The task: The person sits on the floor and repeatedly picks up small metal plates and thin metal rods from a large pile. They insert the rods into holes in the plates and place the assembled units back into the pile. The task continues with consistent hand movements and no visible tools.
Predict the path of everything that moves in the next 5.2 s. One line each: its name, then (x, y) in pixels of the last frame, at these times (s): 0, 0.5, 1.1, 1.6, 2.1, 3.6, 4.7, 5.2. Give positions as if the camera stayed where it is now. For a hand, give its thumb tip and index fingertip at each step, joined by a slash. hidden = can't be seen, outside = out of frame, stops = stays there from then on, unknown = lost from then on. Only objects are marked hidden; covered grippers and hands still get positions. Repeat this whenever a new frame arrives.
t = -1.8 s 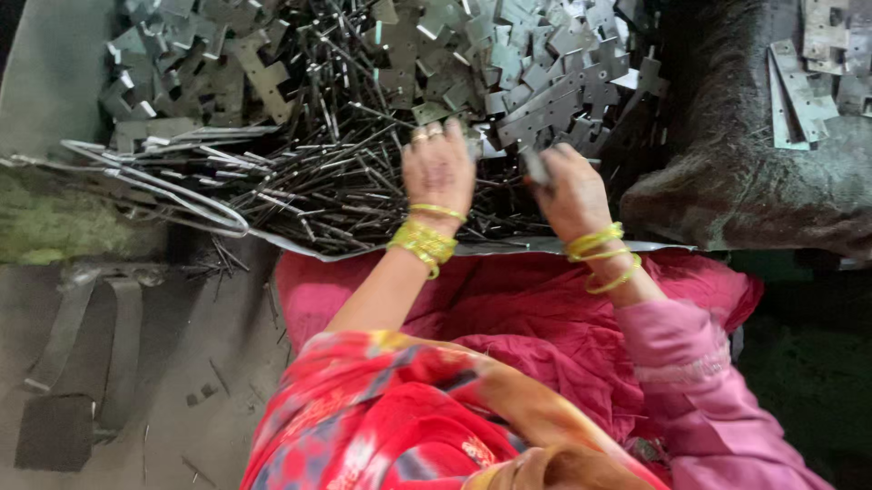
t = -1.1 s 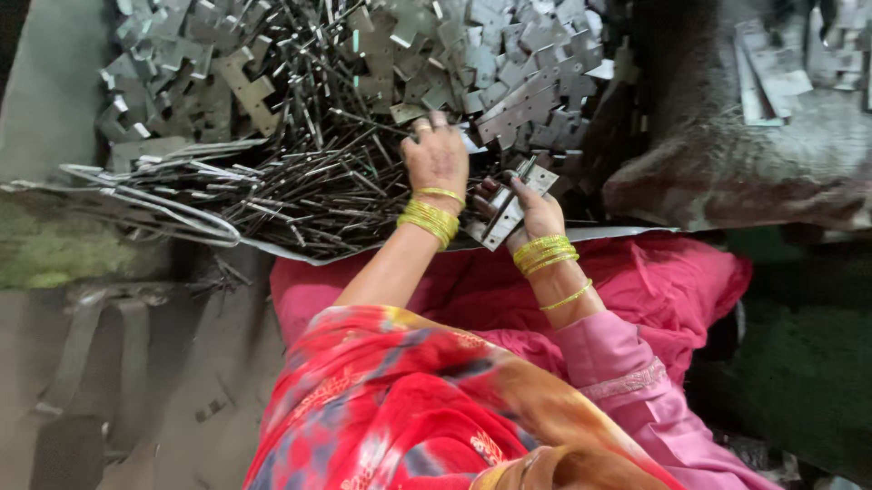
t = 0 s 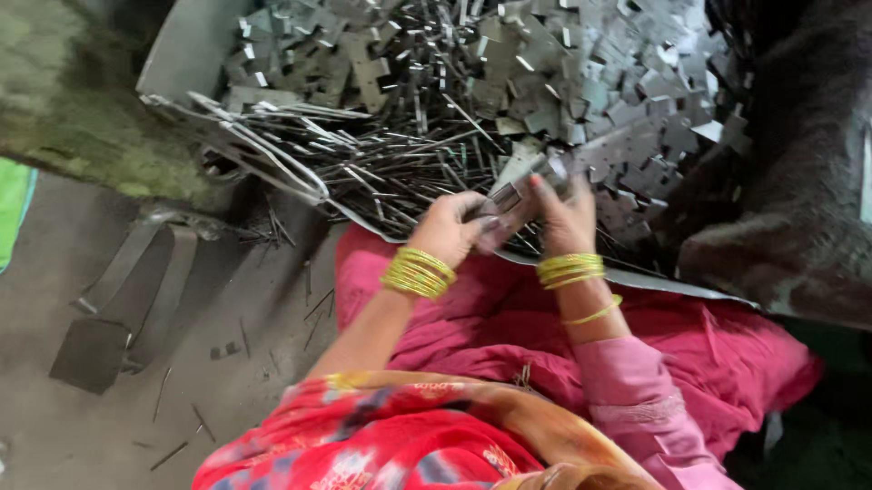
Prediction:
notched steel hinge plate: (525, 201) (636, 196) hidden hidden hidden hidden hidden hidden
notched steel hinge plate: (515, 204) (634, 186) hidden hidden hidden hidden hidden hidden
notched steel hinge plate: hidden hidden (372, 31) (495, 225) hidden (466, 167) (502, 209) (871, 200)
notched steel hinge plate: hidden hidden hidden hidden (545, 100) (686, 166) (511, 215) outside
left hand: (501, 221)/(500, 216) (348, 74)/(334, 72) (377, 63)/(367, 47) (509, 231)/(514, 216) (503, 180)/(493, 153) (453, 162)/(446, 151) (450, 140)/(457, 126) (309, 79)/(300, 80)
right hand: (521, 182)/(535, 158) (657, 220)/(664, 210) outside (585, 131)/(575, 141) (549, 124)/(555, 120) (681, 146)/(682, 136) (525, 227)/(530, 221) (867, 214)/outside

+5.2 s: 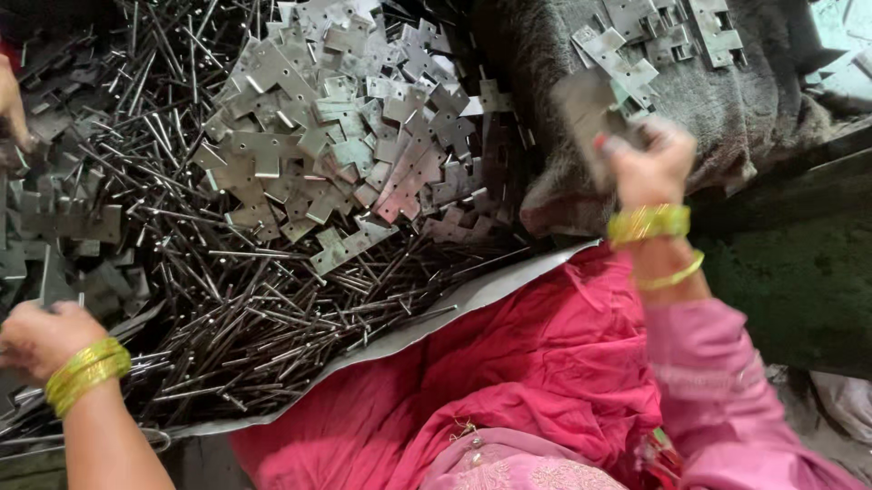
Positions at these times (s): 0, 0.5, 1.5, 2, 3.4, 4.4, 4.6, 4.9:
long metal wire tongs: (55, 426) (55, 426) (55, 426) (55, 426) (55, 426) (55, 426) (69, 414) (38, 355)
notched steel hinge plate: hidden hidden (407, 217) (457, 215) (669, 46) hidden hidden hidden
notched steel hinge plate: (350, 245) (350, 245) (350, 245) (357, 230) (674, 38) hidden hidden hidden
left hand: (76, 317)/(67, 324) (214, 274)/(200, 261) (314, 232)/(310, 224) (320, 238)/(304, 226) (400, 254)/(363, 233) (207, 341)/(174, 354) (80, 409)/(85, 433) (175, 375)/(159, 368)
right hand: (593, 134)/(602, 118) (459, 82)/(479, 32) (435, 242)/(433, 214) (441, 194)/(436, 190) (656, 68)/(691, 56) (356, 307)/(347, 277) (344, 306)/(341, 278) (276, 315)/(268, 297)

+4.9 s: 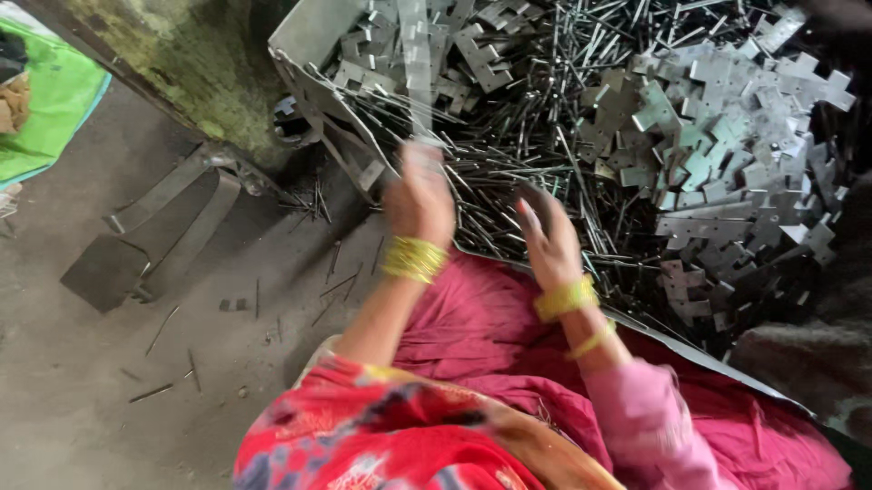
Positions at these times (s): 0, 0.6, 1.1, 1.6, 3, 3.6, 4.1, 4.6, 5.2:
long metal wire tongs: (416, 75) (416, 44) (434, 84) (437, 41) hidden (447, 110) (469, 144) (489, 164) (487, 155)
left hand: (432, 170)/(430, 156) (388, 184)/(353, 187) (367, 189)/(338, 187) (365, 188)/(342, 185) (366, 204)/(334, 191) (355, 199)/(331, 195) (416, 145)/(417, 97) (476, 151)/(471, 140) (531, 152)/(530, 160)
right hand: (528, 205)/(530, 188) (431, 36)/(436, 24) (467, 113)/(453, 78) (486, 65)/(472, 18) (441, 86)/(436, 61) (483, 140)/(486, 132) (491, 174)/(506, 169) (510, 200)/(525, 204) (578, 230)/(605, 231)

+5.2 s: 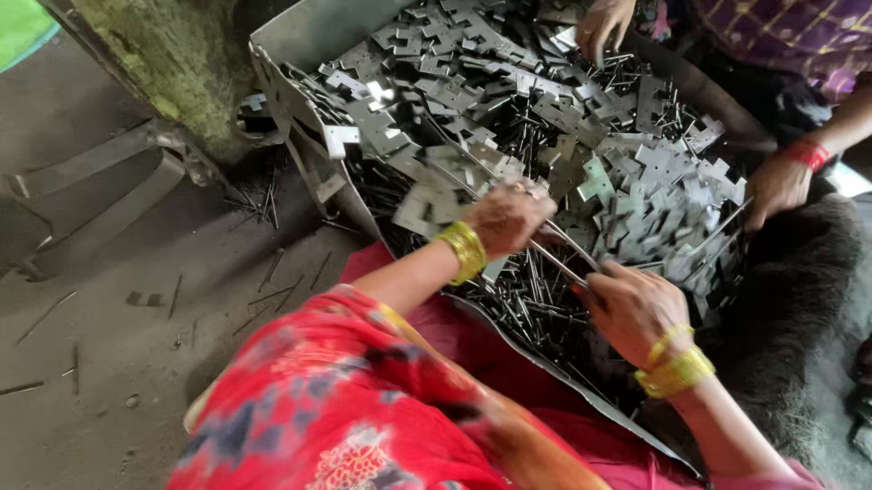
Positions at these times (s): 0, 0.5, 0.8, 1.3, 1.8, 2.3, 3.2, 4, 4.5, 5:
long metal wire tongs: (511, 204) (546, 171) (396, 74) (209, 18) (219, 27) (420, 69) stops
notched steel hinge plate: hidden hidden hidden hidden hidden hidden hidden hidden (666, 282) (726, 348)
left hand: (549, 212)/(544, 219) (581, 226)/(570, 237) (403, 67)/(401, 71) (267, 29)/(258, 45) (277, 62)/(244, 87) (549, 259)/(551, 248) (601, 239)/(598, 230) (574, 206)/(577, 187) (596, 190)/(607, 172) (617, 275)/(611, 277)
right hand: (585, 295)/(608, 302) (568, 295)/(582, 285) (460, 280)/(473, 234) (425, 338)/(420, 293) (427, 358)/(425, 340) (641, 403)/(647, 383) (680, 320)/(672, 307) (647, 225)/(641, 222) (629, 295)/(642, 287) (701, 327)/(679, 318)

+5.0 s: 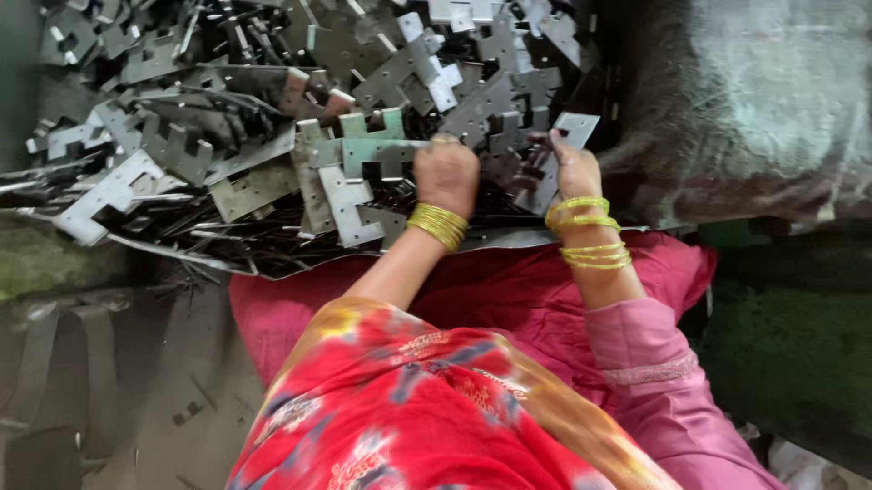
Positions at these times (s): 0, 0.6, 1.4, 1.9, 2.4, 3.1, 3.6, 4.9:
notched steel hinge plate: (559, 161) (564, 167) (486, 187) (468, 183) (676, 54) (781, 58) (781, 58) hidden
notched steel hinge plate: hidden (500, 45) (403, 126) (460, 179) (671, 47) hidden hidden hidden
notched steel hinge plate: hidden hidden hidden hidden hidden hidden (485, 160) (483, 179)
notched steel hinge plate: hidden hidden hidden hidden hidden hidden (415, 120) (374, 149)
left hand: (444, 155)/(442, 161) (519, 81)/(524, 67) (389, 144)/(371, 95) (471, 194)/(457, 175) (388, 103)/(369, 92) (332, 92)/(316, 92) (384, 112)/(382, 108) (368, 155)/(365, 140)
right hand: (550, 134)/(530, 141) (555, 138)/(530, 140) (483, 156)/(469, 153) (485, 150)/(481, 137) (595, 166)/(585, 151) (431, 169)/(426, 161) (496, 116)/(492, 90) (481, 150)/(468, 153)

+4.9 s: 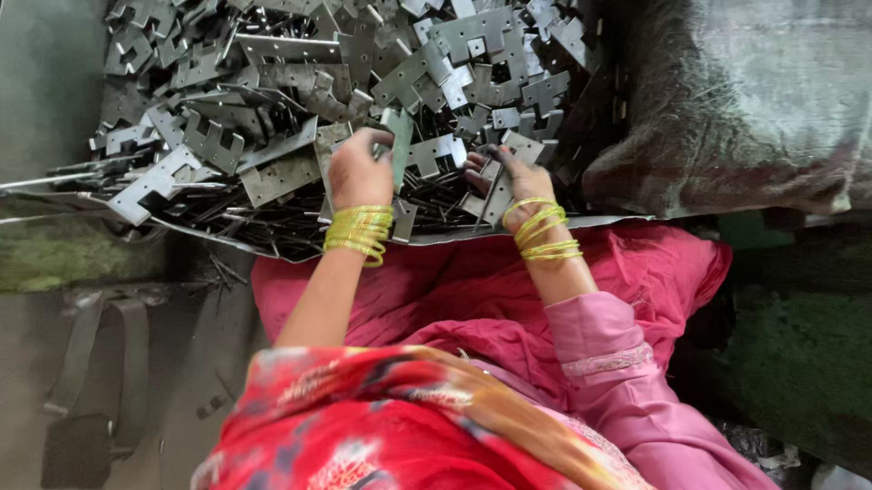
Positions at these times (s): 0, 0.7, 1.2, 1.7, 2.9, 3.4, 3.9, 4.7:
notched steel hinge plate: (501, 177) (515, 200) (630, 143) (784, 68) hidden hidden hidden hidden
notched steel hinge plate: (396, 147) (507, 200) (626, 145) (787, 71) hidden hidden hidden hidden
notched steel hinge plate: (436, 154) (436, 154) (445, 162) (452, 168) (496, 171) (501, 188) (672, 74) (792, 51)
notched steel hinge plate: (363, 187) (363, 187) (363, 187) (363, 187) (363, 187) (363, 187) (358, 192) (367, 107)
left hand: (391, 153)/(388, 139) (495, 187)/(493, 176) (418, 150)/(419, 142) (363, 104)/(353, 96) (464, 173)/(463, 159) (476, 173)/(474, 156) (350, 147)/(338, 137) (365, 110)/(365, 106)
right hand: (500, 148)/(487, 151) (544, 193)/(539, 159) unknown

